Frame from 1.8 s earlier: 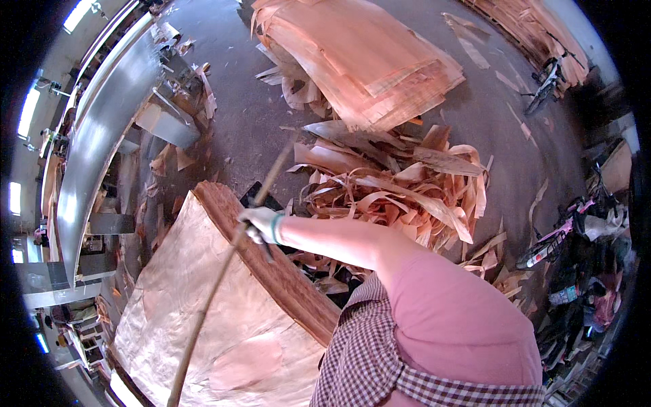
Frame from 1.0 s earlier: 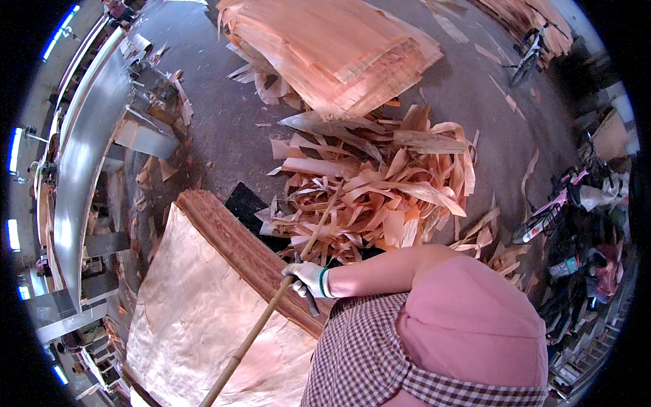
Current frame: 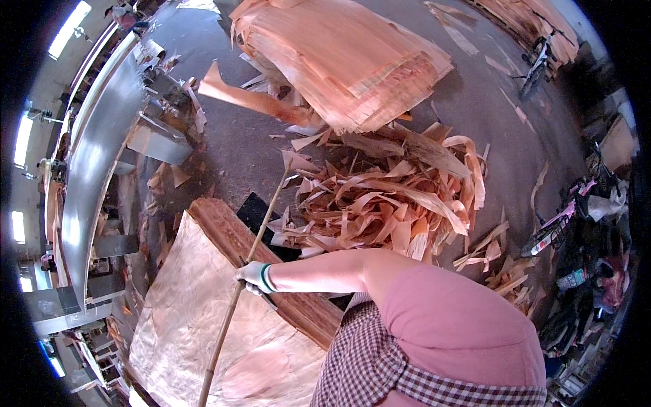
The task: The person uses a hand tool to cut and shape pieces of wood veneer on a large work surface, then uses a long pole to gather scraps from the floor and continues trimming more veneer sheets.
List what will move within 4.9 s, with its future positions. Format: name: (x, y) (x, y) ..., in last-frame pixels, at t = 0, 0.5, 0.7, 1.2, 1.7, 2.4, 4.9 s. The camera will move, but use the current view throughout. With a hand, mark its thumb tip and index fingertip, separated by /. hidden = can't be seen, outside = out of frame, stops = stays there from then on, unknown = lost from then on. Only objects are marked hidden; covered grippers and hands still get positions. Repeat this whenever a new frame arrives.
long bamboo pole: (227, 321) (272, 281) (283, 302) (259, 286) (272, 252) (274, 258) (453, 108)
dark-handled veneer knife: (262, 295) (327, 211) (348, 263) (408, 300) (355, 276) (317, 229) (442, 158)
heap of curled veneer scraps: (387, 193) (405, 183) (437, 193) (462, 265) (505, 279) (521, 244) (547, 300)
wide veneer offcut strip: (249, 100) (278, 152) (330, 158) (414, 201) (445, 207) (450, 160) hidden
right hand: (231, 271)/(237, 277) (315, 191)/(313, 196) (335, 239)/(336, 245) (402, 277)/(401, 281) (363, 242)/(358, 248) (305, 200)/(305, 206) (465, 155)/(461, 150)

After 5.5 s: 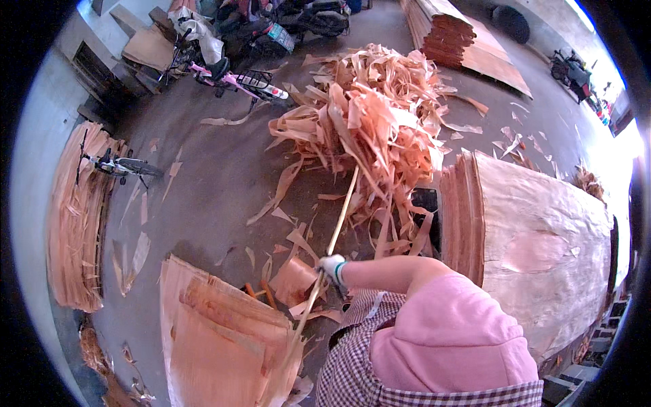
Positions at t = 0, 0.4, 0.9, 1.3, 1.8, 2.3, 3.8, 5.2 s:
long bamboo pole: (299, 330) (329, 278) (348, 316) outside outside outside hidden hidden
dark-handled veneer knife: (337, 286) (359, 220) (347, 264) (335, 307) outside outside hidden hidden
heap of curled veneer scraps: (361, 122) (397, 92) (371, 88) (371, 88) hidden hidden hidden hidden
left hand: (256, 393)/(252, 383) (324, 304)/(319, 297) (349, 346)/(340, 341) (334, 403)/(332, 403) outside unknown
right hand: (318, 264)/(318, 270) (349, 196)/(350, 200) (362, 199)/(356, 206) (315, 299)/(322, 308) outside outside unknown

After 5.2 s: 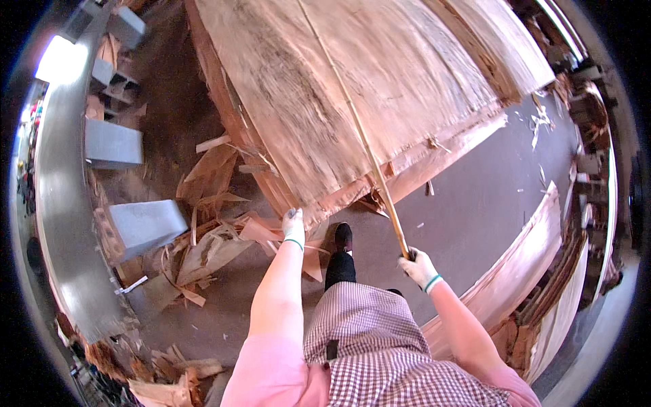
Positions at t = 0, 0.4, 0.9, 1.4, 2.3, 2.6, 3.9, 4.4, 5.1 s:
long bamboo pole: (356, 117) (359, 110) (376, 101) (376, 100) (381, 77) (403, 165) (321, 271) outside outside
dark-handled veneer knife: (411, 255) (414, 235) (433, 218) (434, 219) (438, 183) (414, 179) (511, 175) (432, 399) (121, 403)
large torn veneer sheet: (341, 86) (345, 95) (354, 88) (357, 86) (401, 20) (417, 25) (440, 30) (135, 265) (50, 326)
left hand: (299, 208)/(297, 208) (303, 196)/(289, 198) (303, 195)/(286, 199) (296, 199)/(285, 200) (399, 83)/(393, 74) (458, 91)/(457, 88) (303, 125)/(293, 103) outside/(145, 396) (105, 385)/(95, 374)
right hand: (399, 260)/(401, 261) (404, 238)/(406, 238) (425, 222)/(425, 222) (426, 223)/(427, 222) (435, 182)/(436, 182) (415, 189)/(413, 188) (530, 137)/(513, 149) (460, 389)/(450, 391) (111, 398)/(102, 389)

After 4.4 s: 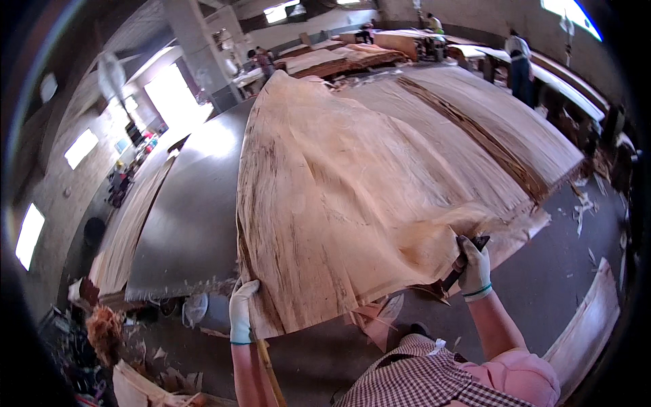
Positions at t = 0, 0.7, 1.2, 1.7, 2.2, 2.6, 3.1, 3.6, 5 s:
long bamboo pole: (264, 356) (159, 345) (145, 344) (144, 332) (143, 322) (144, 312) (146, 314) (149, 315) (148, 303)
dark-handled veneer knife: (458, 267) (230, 262) (163, 289) (159, 315) (153, 294) (155, 300) (243, 322) (138, 240) (187, 281)
large torn veneer sheet: (336, 198) (193, 212) (158, 234) (165, 235) (173, 230) (196, 235) (176, 239) (149, 240) (168, 234)
left hand: (255, 283)/(258, 270) (151, 299)/(151, 288) (138, 302)/(139, 293) (142, 316)/(142, 307) (142, 290)/(142, 281) (144, 289)/(144, 281) (147, 294)/(146, 285) (148, 293)/(148, 286) (133, 275)/(141, 278)
right hand: (464, 240)/(460, 243) (215, 260)/(213, 253) (155, 290)/(158, 289) (153, 316)/(155, 312) (147, 294)/(152, 293) (154, 297)/(154, 296) (247, 303)/(249, 305) (135, 227)/(137, 223) (183, 274)/(193, 276)

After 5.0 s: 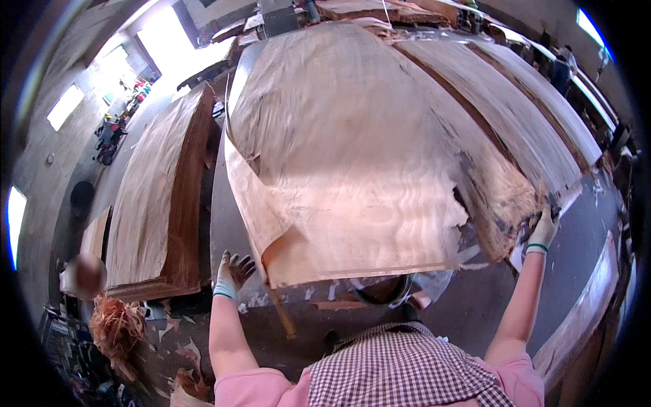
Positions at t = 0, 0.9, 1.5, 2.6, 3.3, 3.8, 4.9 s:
long bamboo pole: (275, 300) (234, 220) (296, 180) (368, 295) (351, 310) hidden (373, 281)
dark-handled veneer knife: (551, 209) (276, 334) (355, 325) (377, 316) (502, 275) (506, 279) (511, 229)
large torn veneer sheet: (356, 153) (329, 178) (353, 160) (448, 177) (428, 155) (413, 143) (427, 142)
left hand: (226, 252)/(239, 253) (238, 285)/(220, 267) (242, 229)/(242, 217) (342, 203)/(319, 193) (348, 217)/(346, 206) (316, 241)/(313, 226) (323, 209)/(320, 204)
right hand: (548, 201)/(547, 202) (260, 321)/(259, 326) (343, 330)/(347, 324) (360, 308)/(361, 320) (497, 263)/(501, 267) (514, 259)/(513, 260) (505, 222)/(502, 221)

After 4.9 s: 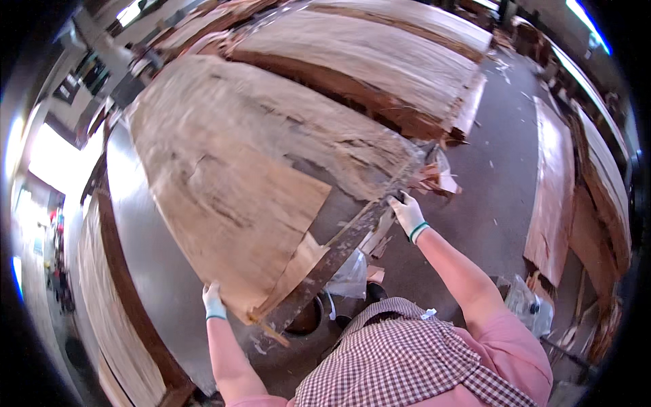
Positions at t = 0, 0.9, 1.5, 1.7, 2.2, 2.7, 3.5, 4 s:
long bamboo pole: (273, 334) (273, 334) (174, 277) (171, 270) (175, 233) (222, 265) hidden hidden
dark-handled veneer knife: (399, 198) (252, 321) (272, 319) (270, 307) (301, 271) (367, 353) outside outside
large torn veneer sheet: (259, 168) (191, 213) (175, 249) (179, 251) (187, 250) (190, 277) stops
left hand: (215, 284)/(213, 279) (167, 323)/(163, 315) (183, 373)/(177, 367) (189, 376)/(182, 370) (214, 384)/(208, 379) (215, 363)/(220, 359) outside outside
right hand: (388, 197)/(384, 196) (248, 326)/(241, 295) (270, 329)/(270, 311) (266, 316)/(270, 308) (297, 278)/(300, 267) (360, 352)/(362, 349) outside outside

